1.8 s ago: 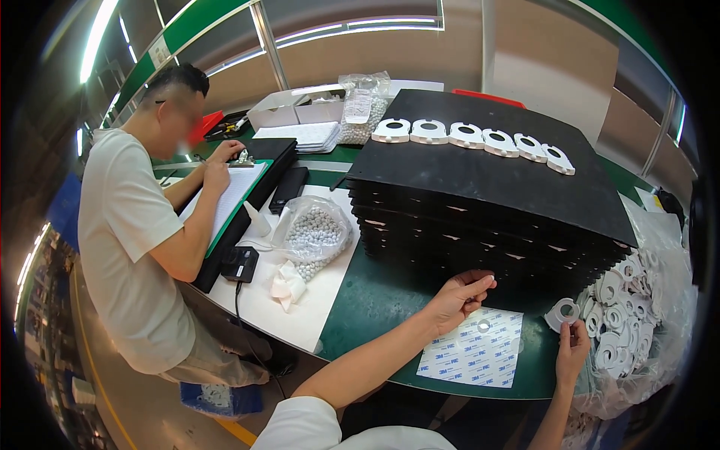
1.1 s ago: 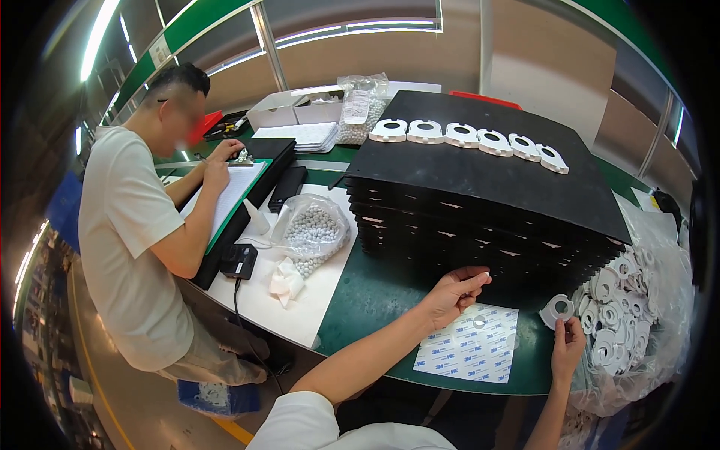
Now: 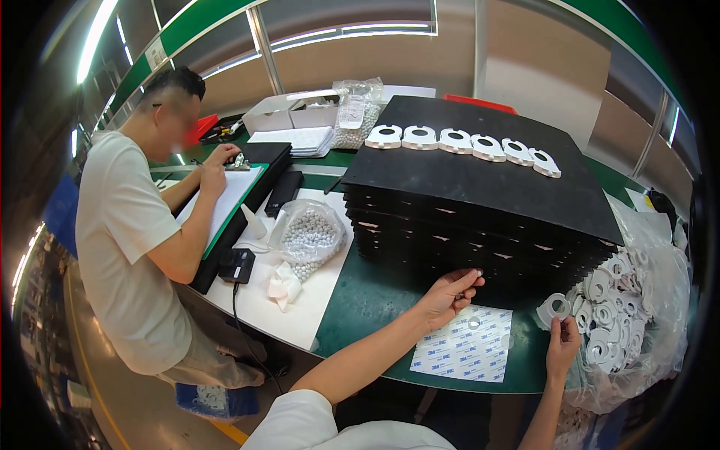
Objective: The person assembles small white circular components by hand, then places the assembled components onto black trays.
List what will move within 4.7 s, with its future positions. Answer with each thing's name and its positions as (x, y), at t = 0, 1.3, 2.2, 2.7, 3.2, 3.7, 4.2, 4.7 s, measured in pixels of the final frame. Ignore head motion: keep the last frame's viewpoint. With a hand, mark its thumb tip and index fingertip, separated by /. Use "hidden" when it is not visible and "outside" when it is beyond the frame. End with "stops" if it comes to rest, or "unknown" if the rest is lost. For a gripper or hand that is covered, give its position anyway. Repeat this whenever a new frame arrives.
white plastic ring plate: (552, 309) (555, 312) (552, 311) (549, 310) (546, 313) (551, 312) (487, 310) (480, 314)
right hand: (556, 320)/(555, 323) (559, 323)/(558, 324) (552, 325)/(553, 320) (548, 326)/(555, 316) (547, 325)/(549, 322) (548, 327)/(551, 321) (490, 327)/(491, 320) (488, 328)/(491, 320)

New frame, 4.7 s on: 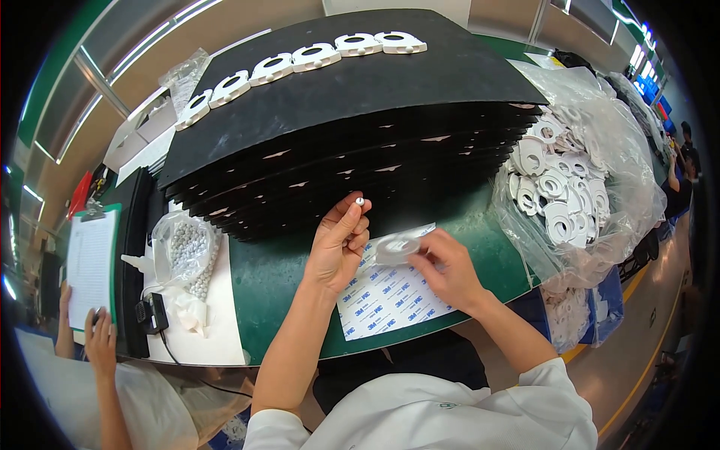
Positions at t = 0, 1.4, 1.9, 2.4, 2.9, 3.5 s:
white plastic ring plate: (397, 246) (477, 21) (434, 42) (441, 39) stops
handful of small white caps: (360, 201) (353, 238) (354, 238) (353, 240) (351, 240) (365, 212)
left hand: (354, 206)/(360, 197) (344, 207)/(361, 203) (354, 214)/(365, 203) (350, 211)/(363, 203) (337, 201)/(356, 212) (359, 212)/(364, 203)
right hand: (415, 258)/(414, 247) (489, 54)/(508, 24) (445, 31)/(444, 35) (382, 57)/(373, 52) (561, 94)/(560, 90) (529, 157)/(548, 149)

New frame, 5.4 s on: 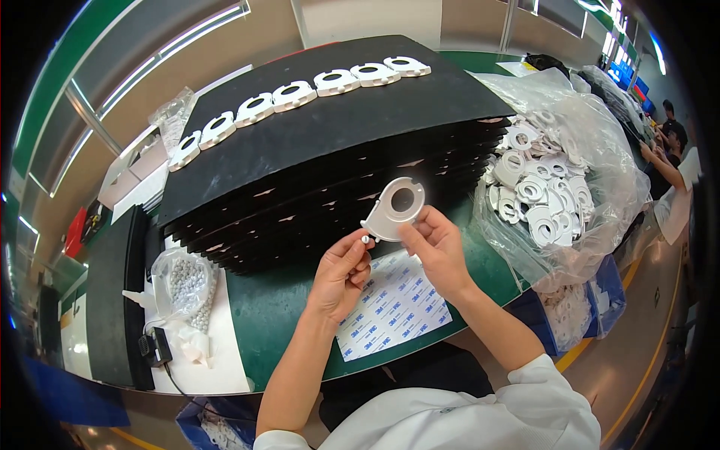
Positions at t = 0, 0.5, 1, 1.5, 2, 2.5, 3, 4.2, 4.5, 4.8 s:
white plastic ring plate: (395, 209) (383, 213) (457, 31) (436, 63) stops
white plastic ring plate: hidden hidden hidden hidden (507, 167) (466, 212) (382, 266) (358, 210) (205, 150) (180, 189)
handful of small white caps: (366, 240) (364, 245) (346, 267) (340, 260) (350, 236) (360, 236) (346, 230) (354, 259) (354, 265) (356, 266)
left hand: (360, 242)/(367, 230) (361, 247)/(368, 242) (349, 247)/(353, 230) (332, 232)/(348, 238) (345, 239)/(349, 230) (355, 242)/(357, 227) (338, 231)/(349, 232) (343, 237)/(365, 237) (356, 249)/(356, 230) (354, 240)/(359, 234)
right hand: (406, 229)/(404, 223) (389, 235)/(390, 227) (472, 34)/(474, 24) (484, 61)/(487, 63) (508, 180)/(523, 180) (478, 228)/(477, 217) (400, 275)/(398, 267) (376, 226)/(377, 209) (239, 155)/(235, 119) (189, 177)/(200, 175)

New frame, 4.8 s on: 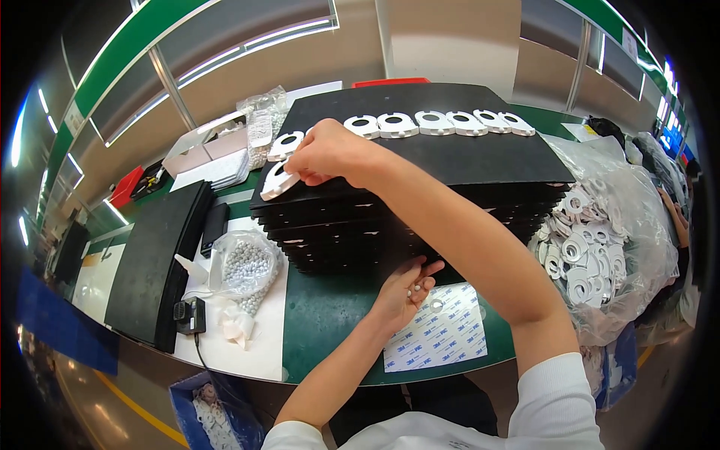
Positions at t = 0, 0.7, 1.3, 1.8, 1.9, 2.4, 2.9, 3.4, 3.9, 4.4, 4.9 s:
white plastic ring plate: hidden hidden (563, 252) (448, 287) (442, 294) (471, 249) (452, 246) (349, 153) (324, 168) stops
white plastic ring plate: hidden hidden hidden hidden hidden hidden hidden hidden hidden (578, 284) (530, 278)
handful of small white caps: (414, 289) (420, 263) (432, 264) (424, 259) (424, 257) (428, 263) (430, 272) (399, 288) (398, 270) (417, 259) (421, 258)
left hand: (418, 266)/(423, 261) (419, 260)/(423, 253) (425, 264)/(433, 257) (419, 260)/(426, 254) (417, 260)/(423, 253) (423, 264)/(432, 256) (429, 272)/(432, 272) (415, 278)/(415, 253) (398, 260)/(408, 257) (415, 261)/(414, 255) (416, 261)/(420, 256)
right hand: (292, 170)/(302, 171) (552, 251)/(551, 238) (563, 264)/(562, 253) (459, 300)/(458, 293) (455, 303)/(456, 297) (475, 267)/(471, 261) (458, 263)/(458, 258) (369, 155)/(370, 126) (402, 186)/(401, 155) (576, 289)/(588, 278) (529, 289)/(531, 278)

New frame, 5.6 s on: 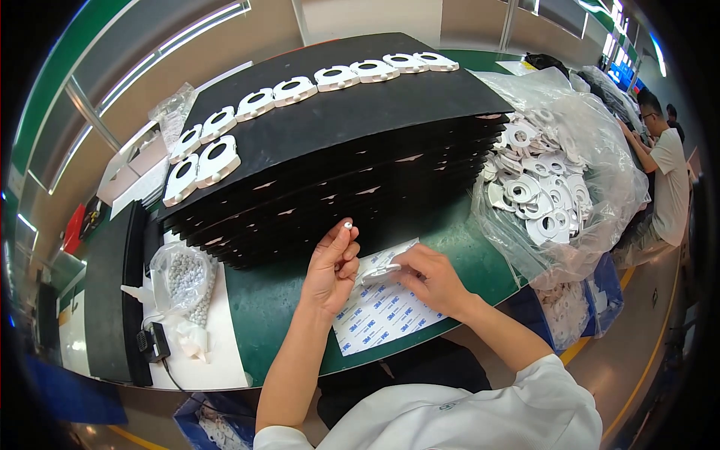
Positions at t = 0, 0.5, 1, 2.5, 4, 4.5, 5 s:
white plastic ring plate: (382, 270) (391, 205) (373, 208) (262, 137) stops
handful of small white caps: (348, 226) (366, 235) (362, 243) hidden hidden (328, 232) (349, 231)
large clear bag of white plates: (551, 178) (551, 178) (551, 178) (538, 169) (547, 164) (559, 171) (559, 171)
left hand: (343, 230)/(348, 223) (364, 241)/(367, 228) (362, 244)/(363, 239) (323, 237)/(330, 228) (332, 233)/(338, 225) (317, 231)/(328, 229) (347, 236)/(349, 222)
right hand: (398, 275)/(396, 264) (402, 217)/(402, 211) (385, 220)/(386, 211) (583, 120)/(587, 111) (608, 108)/(606, 101) (565, 189)/(575, 187) (561, 206)/(562, 199)

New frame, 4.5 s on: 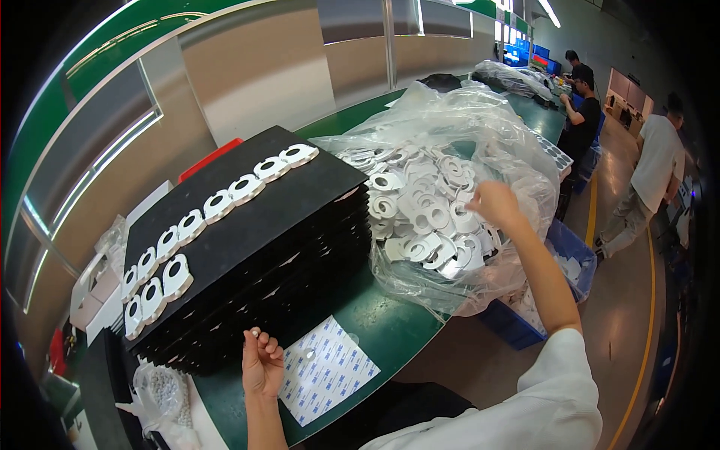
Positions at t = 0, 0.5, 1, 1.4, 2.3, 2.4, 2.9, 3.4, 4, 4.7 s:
white plastic ring plate: (465, 214) (443, 223) (340, 317) (311, 348) (283, 306) (282, 308) (208, 249) (205, 254) stops
white plastic ring plate: hidden hidden hidden hidden hidden hidden hidden hidden (398, 245) (411, 238)
handful of small white caps: (255, 332) (270, 328) (272, 327) (265, 325) (283, 333) (280, 335) hidden hidden hidden hidden
left hand: (247, 333)/(255, 330) (269, 333)/(269, 320) (270, 332)/(271, 324) (262, 330)/(264, 322) (282, 337)/(282, 330) (280, 338)/(280, 332) (266, 332)/(274, 319) (207, 339)/(216, 332) (168, 397)/(161, 390) (125, 380)/(127, 377)
right hand: (470, 207)/(481, 199) (462, 231)/(462, 223) (356, 326)/(356, 321) (330, 347)/(328, 342) (298, 320)/(298, 317) (296, 324)/(296, 320) (220, 240)/(223, 231) (322, 159)/(321, 146) (406, 256)/(404, 252) (425, 238)/(422, 231)

